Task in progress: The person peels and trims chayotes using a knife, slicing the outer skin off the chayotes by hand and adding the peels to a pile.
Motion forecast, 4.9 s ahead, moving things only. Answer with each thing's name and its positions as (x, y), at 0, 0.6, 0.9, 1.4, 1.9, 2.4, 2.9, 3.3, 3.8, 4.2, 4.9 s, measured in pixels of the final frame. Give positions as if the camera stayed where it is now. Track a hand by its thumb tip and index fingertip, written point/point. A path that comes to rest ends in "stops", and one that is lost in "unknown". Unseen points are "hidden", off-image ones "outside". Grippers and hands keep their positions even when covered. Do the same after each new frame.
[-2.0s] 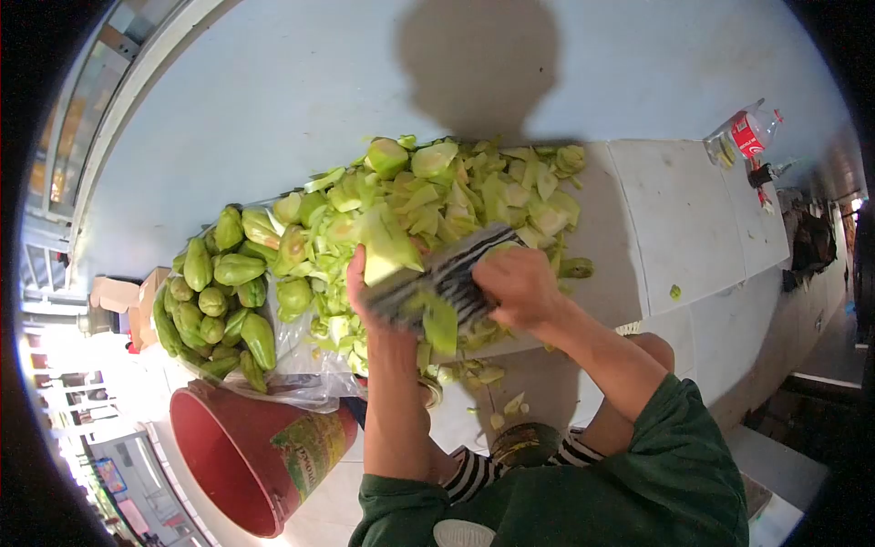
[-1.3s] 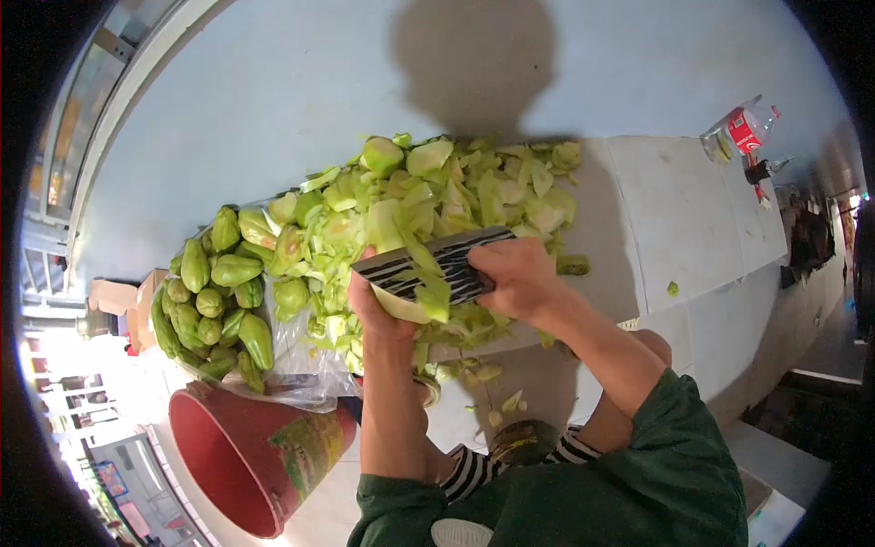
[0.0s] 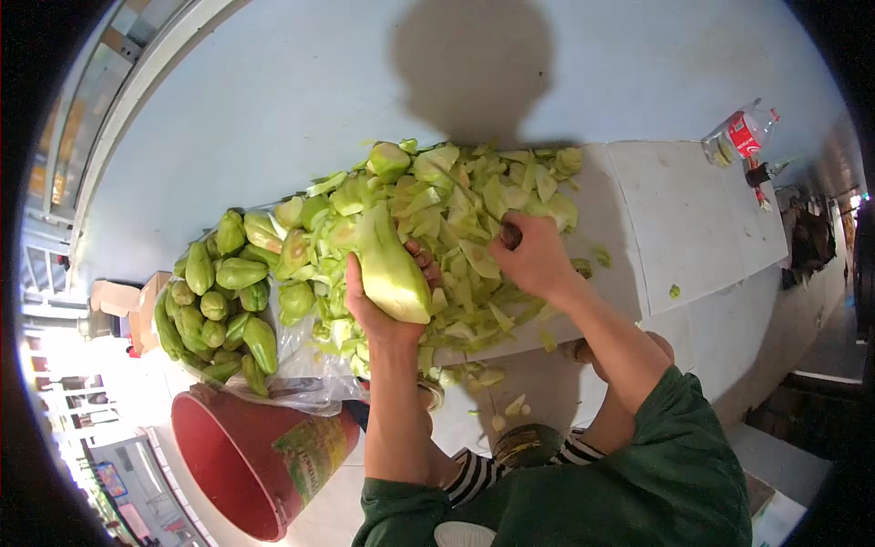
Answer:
cleaver with striped blade: (472, 201) (441, 310) (446, 285) (435, 290) (448, 259) (462, 229) (434, 313) (442, 284) (436, 299) stops
partly peeled green chayote: (391, 267) (397, 268) (381, 258) (384, 256) (405, 276) (382, 267) (385, 264) (374, 263) (375, 263) (387, 258) (392, 254)
left hand: (352, 254)/(394, 225) (357, 253)/(402, 240) (345, 256)/(386, 233) (341, 258)/(382, 224) (357, 263)/(395, 224) (339, 259)/(388, 219) (345, 263)/(384, 238) (342, 265)/(378, 233) (339, 267)/(373, 221) (353, 267)/(387, 220) (359, 266)/(394, 217)
right hand: (495, 252)/(507, 243) (472, 306)/(478, 303) (479, 297)/(486, 280) (477, 307)/(485, 288) (486, 284)/(493, 270) (487, 266)/(497, 255) (474, 313)/(474, 305) (483, 294)/(488, 284) (479, 310)/(486, 292) stops

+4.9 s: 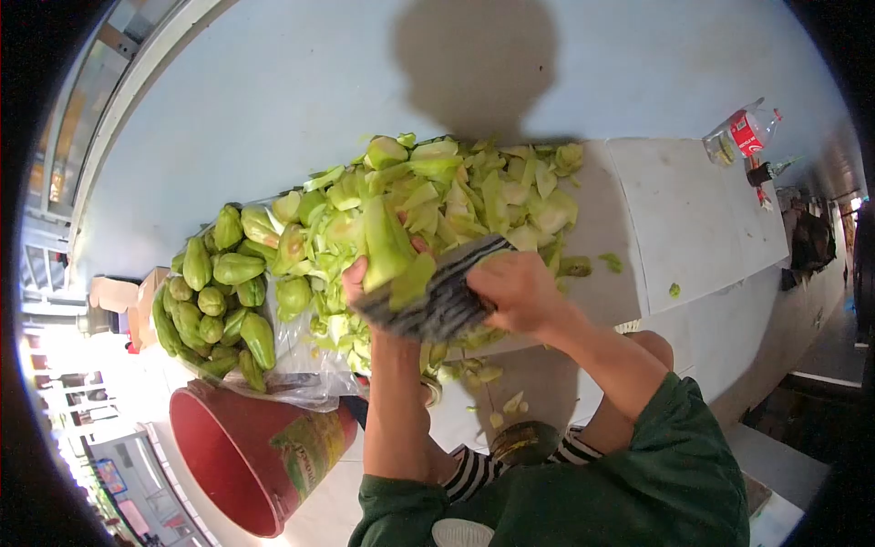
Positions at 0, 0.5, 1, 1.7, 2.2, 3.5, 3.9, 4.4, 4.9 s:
cleaver with striped blade: (432, 293) (429, 294) (430, 281) (432, 280) (427, 297) (437, 267) (448, 241) (442, 250) (467, 214)
partly peeled green chayote: (388, 250) (385, 252) (385, 255) (384, 254) (392, 252) (407, 257) (417, 272) (392, 232) (411, 251)
left hand: (354, 262)/(390, 213) (354, 263)/(385, 213) (352, 265)/(383, 212) (354, 265)/(384, 211) (360, 272)/(405, 217) (367, 263)/(400, 232) (370, 261)/(416, 225) (411, 262)/(397, 221) (434, 281)/(411, 226)
right hand: (471, 306)/(481, 289) (472, 315)/(479, 292) (471, 291)/(479, 271) (468, 298)/(479, 279) (474, 294)/(486, 284) (484, 279)/(493, 264) (494, 258)/(497, 247) (491, 268)/(500, 252) (508, 244)/(517, 240)

